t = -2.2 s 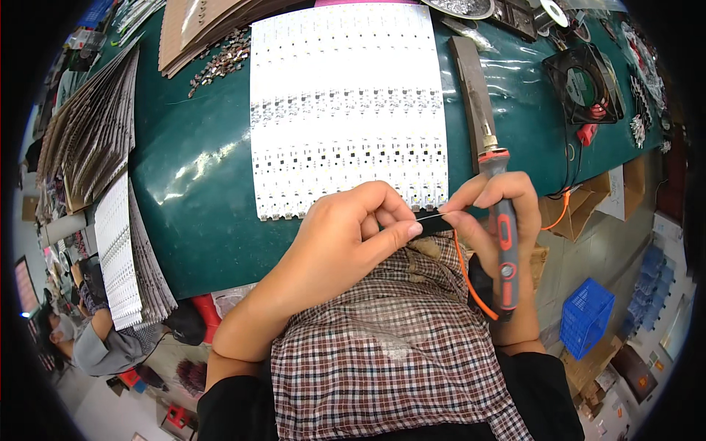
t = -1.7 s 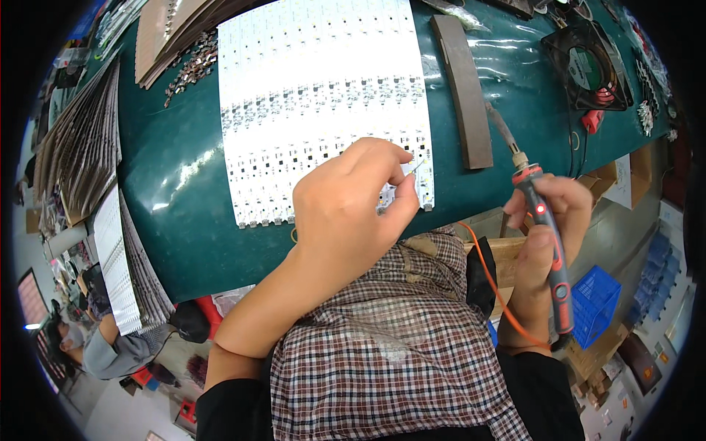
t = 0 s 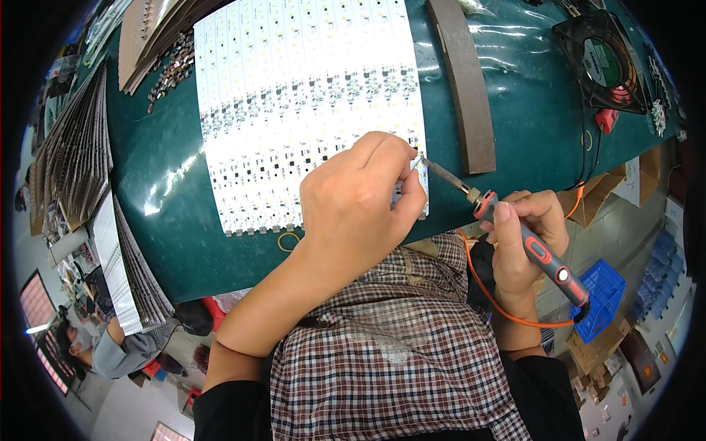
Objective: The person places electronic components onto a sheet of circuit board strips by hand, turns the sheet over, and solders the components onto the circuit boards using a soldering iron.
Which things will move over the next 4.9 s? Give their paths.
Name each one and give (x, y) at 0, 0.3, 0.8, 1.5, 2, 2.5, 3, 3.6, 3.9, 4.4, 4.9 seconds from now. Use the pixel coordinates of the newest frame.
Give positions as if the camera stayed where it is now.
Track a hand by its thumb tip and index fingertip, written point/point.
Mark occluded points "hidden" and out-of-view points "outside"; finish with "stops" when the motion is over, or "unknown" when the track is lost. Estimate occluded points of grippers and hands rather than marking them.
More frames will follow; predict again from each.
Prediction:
grey and orange soldering iron: (514, 229) (514, 228) (515, 235) (512, 228) (520, 233) (497, 233) (500, 234) (505, 233) (487, 234) (486, 237) (493, 233)
thin solder wire: (416, 164) (416, 163) (397, 163) (417, 160) (400, 165) (404, 160) (405, 162) (387, 168) (388, 164) (393, 164) (375, 167)
left hand: (399, 171)/(397, 176) (397, 172)/(395, 174) (380, 174)/(377, 177) (398, 167)/(394, 165) (385, 169)/(382, 172) (387, 167)/(383, 170) (389, 166)/(385, 171) (371, 172)/(368, 174) (373, 169)/(370, 172) (380, 172)/(377, 169) (363, 171)/(360, 172)
right hand: (492, 203)/(510, 209) (494, 203)/(512, 207) (492, 213)/(515, 217) (493, 204)/(512, 211) (499, 207)/(520, 215) (473, 209)/(496, 211) (475, 210)/(499, 214) (483, 210)/(507, 212) (458, 211)/(485, 210) (457, 215)/(485, 215) (466, 212)/(491, 212)

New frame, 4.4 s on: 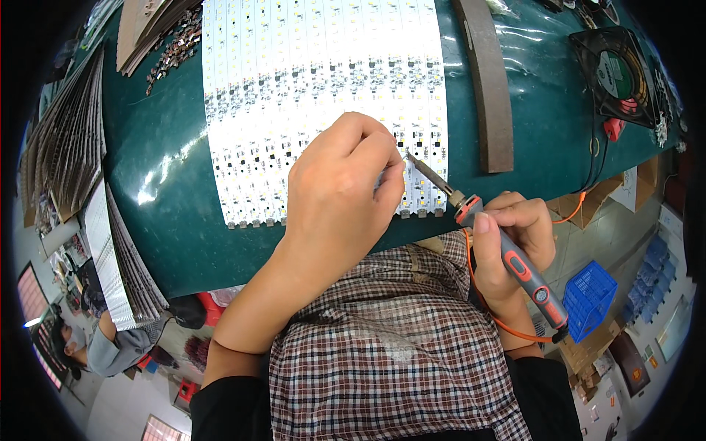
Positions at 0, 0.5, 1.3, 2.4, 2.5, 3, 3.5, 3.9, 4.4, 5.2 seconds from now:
grey and orange soldering iron: (495, 238) (503, 235) (482, 236) (473, 235) (473, 235) (474, 238) (461, 234) (460, 237) (463, 237) (447, 232)
thin solder wire: (404, 160) (385, 162) (389, 156) (375, 155) (375, 155) (371, 160) (360, 157) (365, 157) (349, 158) (347, 157)
left hand: (389, 167)/(387, 163) (372, 166)/(370, 166) (374, 162)/(372, 161) (363, 163)/(358, 163) (364, 163)/(359, 164) (366, 168)/(357, 166) (349, 166)/(342, 165) (351, 167)/(346, 164) (341, 173)/(329, 171) (336, 166)/(330, 166)
right hand: (468, 215)/(495, 216) (477, 213)/(502, 214) (453, 216)/(482, 213) (439, 216)/(470, 209) (440, 216)/(470, 211) (444, 218)/(473, 214) (427, 218)/(459, 209) (426, 219)/(458, 211) (430, 218)/(461, 212) (414, 216)/(445, 206)

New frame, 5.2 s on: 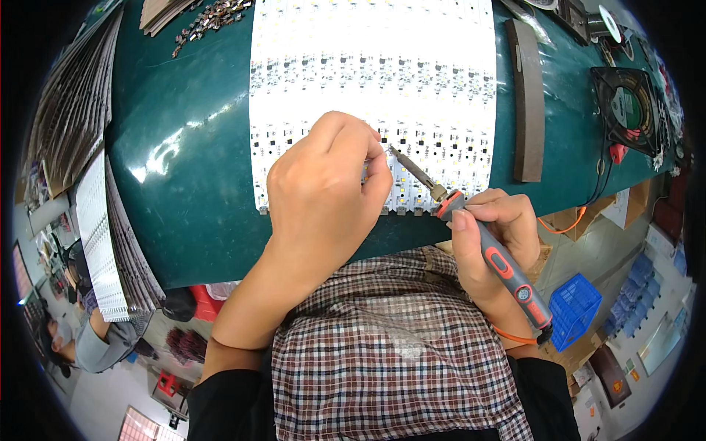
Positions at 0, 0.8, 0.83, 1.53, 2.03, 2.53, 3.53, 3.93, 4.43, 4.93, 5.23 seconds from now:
grey and orange soldering iron: (477, 233) (477, 235) (477, 234) (465, 231) (465, 232) (487, 229) (487, 229) (459, 230) (454, 229) stops
thin solder wire: (385, 151) (376, 151) (372, 152) (371, 150) (374, 152) (382, 152) (352, 151) (353, 153) (357, 150) (346, 152) (335, 154)
left hand: (371, 159)/(368, 159) (366, 165)/(360, 161) (362, 165)/(355, 161) (358, 156)/(354, 158) (360, 158)/(356, 157) (366, 162)/(361, 160) (339, 162)/(331, 160) (341, 157)/(335, 158) (346, 154)/(340, 157) (340, 161)/(331, 162) (326, 160)/(319, 163)
right hand: (445, 216)/(477, 208) (449, 215)/(478, 211) (449, 213)/(477, 210) (431, 214)/(462, 204) (431, 214)/(463, 206) (461, 212)/(488, 211) (460, 208)/(487, 208) (426, 212)/(457, 206) (420, 212)/(451, 202) stops

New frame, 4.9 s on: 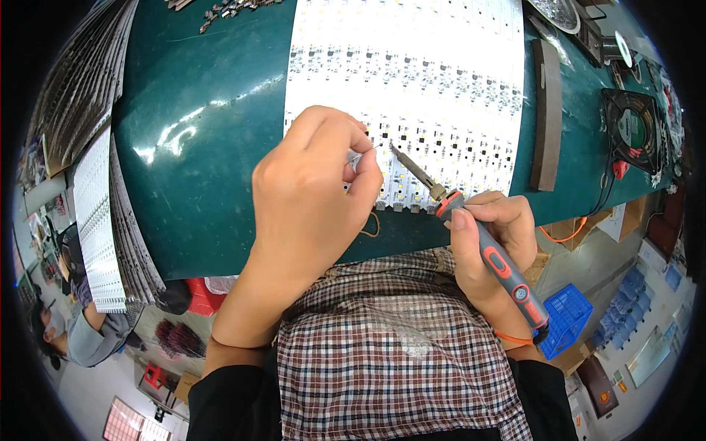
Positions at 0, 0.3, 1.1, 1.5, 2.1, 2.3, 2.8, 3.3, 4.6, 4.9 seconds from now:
grey and orange soldering iron: (475, 232) (471, 231) (467, 232) (471, 232) (481, 232) (469, 232) (464, 230) (466, 230) (450, 229) (453, 228)
thin solder wire: (375, 148) (363, 149) (376, 150) (353, 144) (362, 150) (362, 151) (367, 146) (362, 149) (351, 145) (342, 145)
left hand: (367, 156)/(360, 156) (352, 155)/(348, 157) (362, 155)/(357, 157) (336, 151)/(333, 147) (350, 153)/(346, 154) (350, 153)/(344, 156) (355, 151)/(352, 155) (355, 153)/(350, 152) (335, 147)/(335, 145) (335, 148)/(336, 143)
right hand: (445, 214)/(476, 208) (441, 215)/(472, 208) (434, 215)/(466, 207) (440, 215)/(471, 206) (449, 214)/(480, 208) (435, 215)/(467, 207) (428, 214)/(459, 203) (432, 213)/(465, 205) (412, 212)/(446, 201) (417, 213)/(449, 199)

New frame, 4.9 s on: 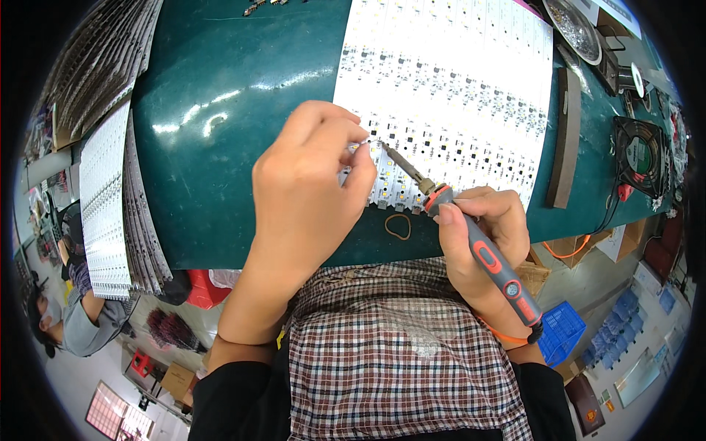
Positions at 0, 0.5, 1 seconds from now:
grey and orange soldering iron: (464, 227) (470, 224) (450, 217)
thin solder wire: (367, 142) (349, 144) (353, 141)
left hand: (360, 145)/(362, 140) (336, 146)/(332, 145) (344, 147)/(336, 146)
right hand: (432, 211)/(462, 200) (436, 207)/(468, 198) (416, 199)/(445, 191)

